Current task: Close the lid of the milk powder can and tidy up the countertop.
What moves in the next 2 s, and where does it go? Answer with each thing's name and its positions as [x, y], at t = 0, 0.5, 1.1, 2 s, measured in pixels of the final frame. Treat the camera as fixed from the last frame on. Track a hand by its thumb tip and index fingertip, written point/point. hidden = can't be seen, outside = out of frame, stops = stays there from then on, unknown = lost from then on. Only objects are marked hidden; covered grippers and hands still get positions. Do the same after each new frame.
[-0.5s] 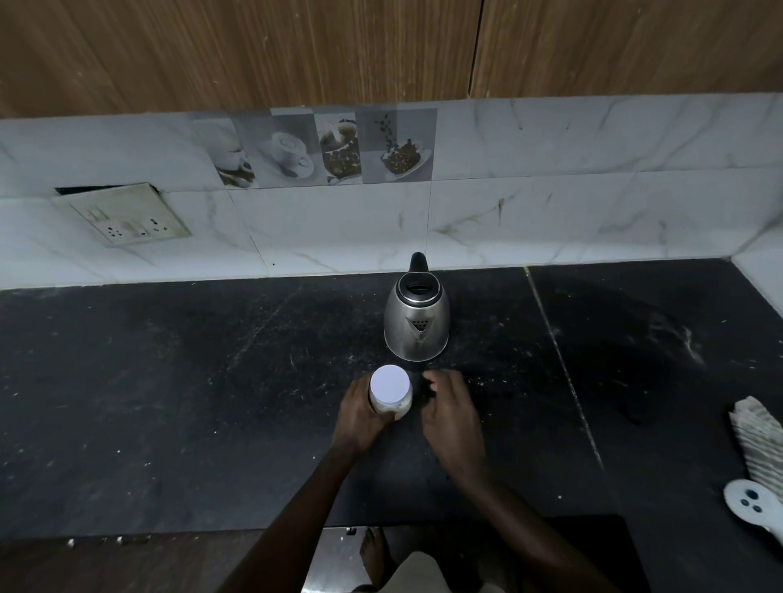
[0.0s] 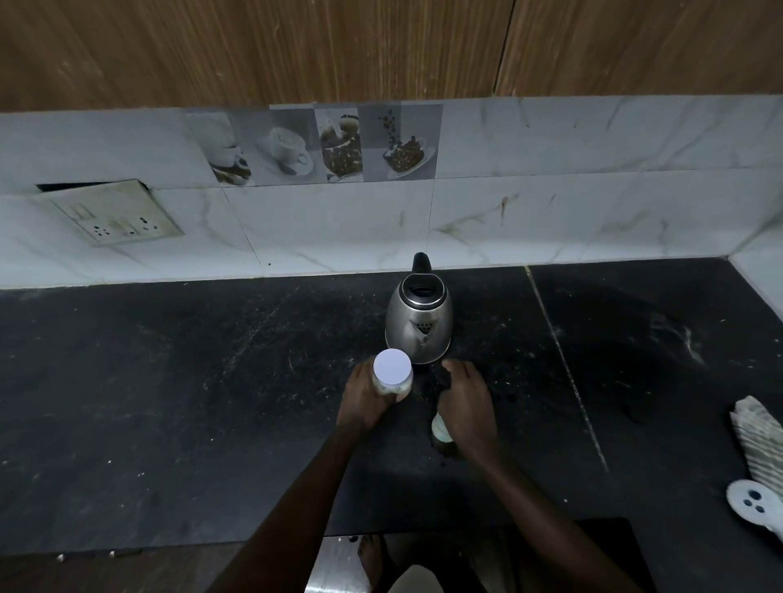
baby bottle with pale teal cap: [442, 432] [448, 423] [444, 396] [436, 369]
left hand: [402, 394]/[381, 359] [392, 418]/[368, 383] [397, 412]/[380, 391] [403, 396]/[380, 368]
right hand: [455, 396]/[446, 364] [461, 436]/[458, 409] [446, 409]/[453, 386] [438, 384]/[446, 367]

